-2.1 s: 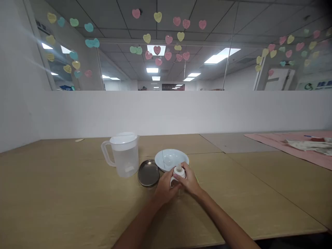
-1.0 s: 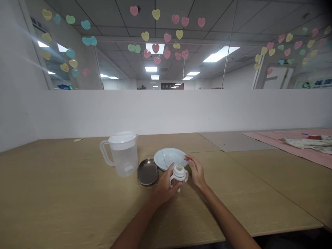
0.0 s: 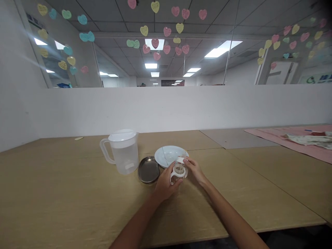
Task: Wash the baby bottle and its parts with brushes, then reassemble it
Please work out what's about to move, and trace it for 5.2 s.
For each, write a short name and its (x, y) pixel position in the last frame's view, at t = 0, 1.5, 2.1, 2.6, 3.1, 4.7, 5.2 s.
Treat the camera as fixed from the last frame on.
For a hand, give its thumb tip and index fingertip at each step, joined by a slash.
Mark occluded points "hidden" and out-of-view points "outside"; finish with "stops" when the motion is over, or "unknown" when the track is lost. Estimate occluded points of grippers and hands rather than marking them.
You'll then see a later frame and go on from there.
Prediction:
white screw collar ring: (181, 160) (193, 150) (191, 146) (183, 154) (186, 153) (183, 159) (183, 161)
clear silicone nipple: (183, 156) (199, 149) (196, 145) (183, 153) (187, 151) hidden hidden
left hand: (181, 180)/(176, 163) (180, 179)/(176, 164) (180, 178)/(169, 158) (180, 179)/(170, 159) (179, 178)/(173, 160) (143, 161)/(133, 153) unknown
right hand: (184, 160)/(179, 159) (193, 156)/(194, 148) (190, 149)/(192, 144) (181, 158)/(182, 151) (184, 154)/(187, 151) (181, 160)/(183, 154) (180, 160)/(181, 159)

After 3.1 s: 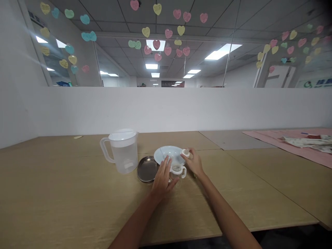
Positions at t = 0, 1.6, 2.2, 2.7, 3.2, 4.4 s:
white screw collar ring: (185, 154) (182, 159) (182, 161) (180, 162) (180, 162) hidden
translucent plastic pitcher: (124, 151) (124, 151) hidden hidden hidden (143, 149)
left hand: (178, 178)/(172, 160) (143, 160)/(133, 153) unknown
right hand: (183, 154)/(186, 151) (180, 160)/(182, 154) (179, 160)/(180, 159) (183, 156)/(181, 160) (185, 155)/(182, 161) (181, 160)/(181, 168)

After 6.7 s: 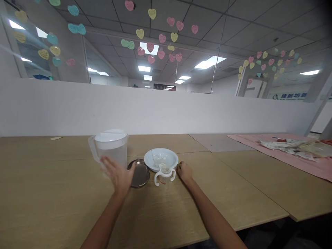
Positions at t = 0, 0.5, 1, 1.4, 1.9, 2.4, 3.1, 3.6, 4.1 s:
yellow sponge bottle brush: hidden (181, 160) (180, 149) (172, 150) (171, 152) (168, 156) (175, 153) (184, 147) (173, 153)
bottle straw with weighted ball: (153, 158) (155, 157) (157, 157) (155, 150) (159, 153) (154, 150) (156, 152) stops
left hand: (135, 162)/(106, 158) (157, 164)/(156, 165) (161, 151)/(160, 152) (160, 147)/(155, 137) (157, 141)/(158, 140) (153, 139)/(153, 137) (163, 145)/(159, 144) (161, 145)/(159, 144) (160, 146)/(159, 151)
right hand: (180, 167)/(180, 167) (183, 163)/(181, 161) (183, 157)/(181, 154) (178, 158)/(175, 154) (176, 159)/(173, 155) (175, 161)/(172, 159) (180, 159)/(178, 156) (186, 157)/(183, 154) (179, 161)/(176, 158)

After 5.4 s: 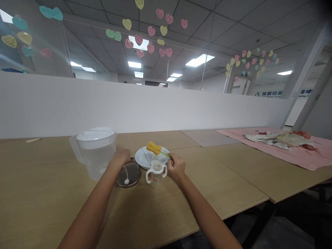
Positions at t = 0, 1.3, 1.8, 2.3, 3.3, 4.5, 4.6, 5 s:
clear plastic bottle cap: hidden hidden (151, 158) (152, 154) (154, 145) stops

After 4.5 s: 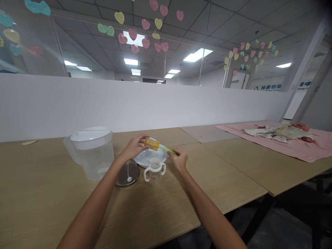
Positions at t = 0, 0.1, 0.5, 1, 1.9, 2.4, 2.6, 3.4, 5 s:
clear plastic bottle cap: (151, 143) (151, 143) (151, 145) (149, 144) (150, 143) (152, 142) (151, 139) (148, 141) (125, 161)
left hand: (150, 146)/(151, 138) (150, 146)/(151, 139) (151, 149)/(150, 142) (148, 146)/(148, 138) (150, 148)/(150, 139) (151, 147)/(152, 138) (149, 144)/(151, 134) (146, 145)/(149, 135) (134, 160)/(135, 152)

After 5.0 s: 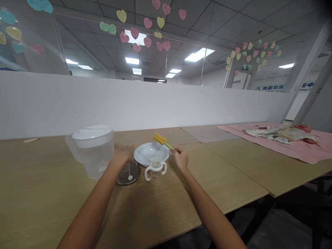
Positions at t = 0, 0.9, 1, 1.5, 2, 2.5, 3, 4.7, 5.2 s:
clear plastic bottle cap: (126, 160) (122, 165) stops
left hand: (135, 159)/(136, 151) (154, 157)/(154, 156) (152, 156)/(153, 154) unknown

